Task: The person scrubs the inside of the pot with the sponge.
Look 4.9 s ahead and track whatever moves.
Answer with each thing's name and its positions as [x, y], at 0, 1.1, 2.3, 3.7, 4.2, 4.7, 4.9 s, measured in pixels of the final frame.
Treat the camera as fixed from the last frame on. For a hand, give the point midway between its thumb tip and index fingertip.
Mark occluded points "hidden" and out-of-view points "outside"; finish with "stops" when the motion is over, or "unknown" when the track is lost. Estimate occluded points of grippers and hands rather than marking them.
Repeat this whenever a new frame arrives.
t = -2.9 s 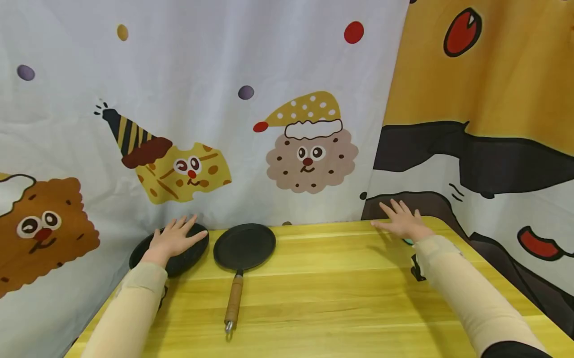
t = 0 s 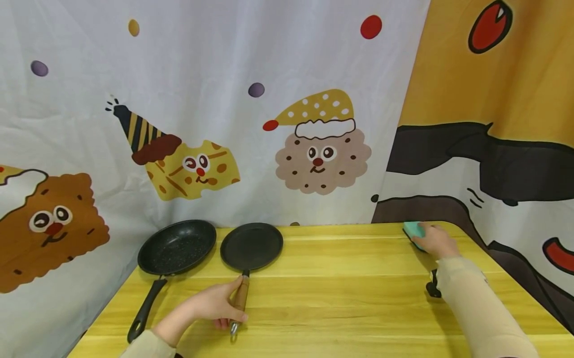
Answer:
flat black pan with wooden handle: [251, 248] [257, 248] [275, 251] [287, 249] stops
teal sponge with dark scouring side: [416, 234] [374, 238] [350, 243] [338, 247] [318, 254] [307, 256] [299, 258]
left hand: [246, 297] [253, 300] [273, 306] [278, 302] stops
right hand: [419, 231] [373, 233] [348, 240] [334, 247] [315, 254] [305, 260] [298, 263]

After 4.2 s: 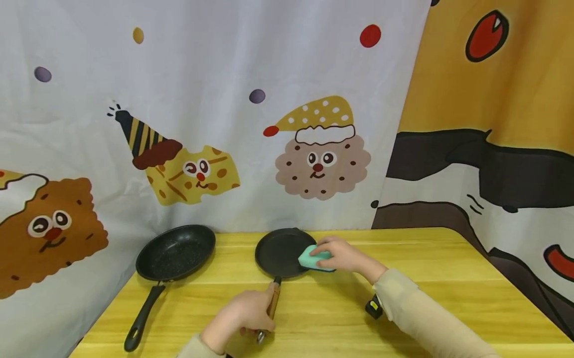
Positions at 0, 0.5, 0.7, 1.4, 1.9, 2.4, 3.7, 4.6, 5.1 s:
teal sponge with dark scouring side: [317, 260] [307, 262] [299, 264] [290, 265] [289, 264] [284, 263] [270, 252] [268, 246] [274, 238]
right hand: [315, 260] [305, 266] [297, 269] [287, 272] [284, 272] [279, 271] [264, 261] [263, 251] [270, 242]

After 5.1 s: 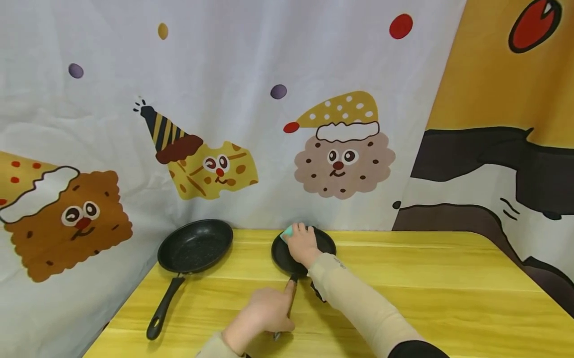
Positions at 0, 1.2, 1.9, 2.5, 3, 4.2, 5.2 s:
teal sponge with dark scouring side: [291, 236] [323, 238] [336, 250] [339, 255] [337, 259] [328, 266] [311, 270]
right hand: [287, 240] [321, 244] [329, 253] [331, 261] [329, 265] [320, 272] [299, 275]

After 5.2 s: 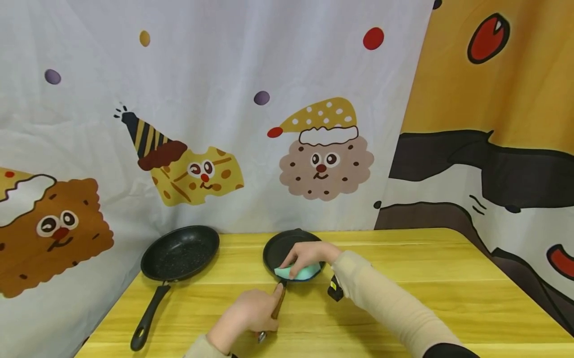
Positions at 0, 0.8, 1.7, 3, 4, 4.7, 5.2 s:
teal sponge with dark scouring side: [298, 271] [286, 268] [273, 256] [285, 240] [316, 250] [315, 263] [311, 267]
right hand: [286, 275] [276, 273] [271, 260] [282, 242] [309, 253] [301, 266] [303, 270]

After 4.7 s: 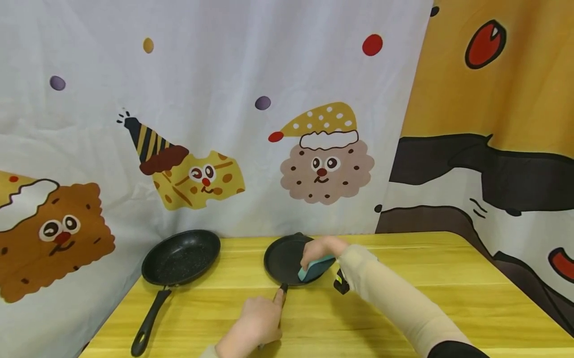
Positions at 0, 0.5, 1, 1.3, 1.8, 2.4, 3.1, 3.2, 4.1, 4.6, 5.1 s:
teal sponge with dark scouring side: [317, 266] [312, 271] [301, 276] [295, 278] [284, 277] [274, 267] [281, 252] [282, 252] [303, 259] [300, 271] [285, 273]
left hand: [283, 314] [284, 315] [286, 317] [292, 320] [295, 323] [295, 324] [293, 324] stops
right hand: [302, 270] [304, 274] [294, 280] [283, 281] [277, 281] [270, 274] [277, 256] [278, 256] [299, 261] [294, 274] [279, 276]

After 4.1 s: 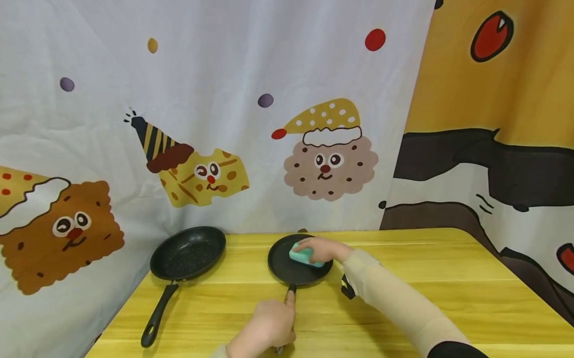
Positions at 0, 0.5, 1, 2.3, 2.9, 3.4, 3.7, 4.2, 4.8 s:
flat black pan with wooden handle: [300, 263] [300, 261] [298, 259] [298, 259] [298, 259] [300, 259] [301, 259] [306, 258] [332, 256]
teal sponge with dark scouring side: [307, 256] [304, 267] [289, 269] [293, 248] [318, 240] [331, 243] [331, 244] [334, 245] [363, 243]
left hand: [295, 317] [295, 317] [296, 315] [292, 317] [299, 315] [298, 314] [298, 315] [305, 316] [335, 312]
right hand: [303, 258] [298, 270] [283, 272] [291, 250] [321, 236] [337, 238] [336, 239] [339, 239] [371, 237]

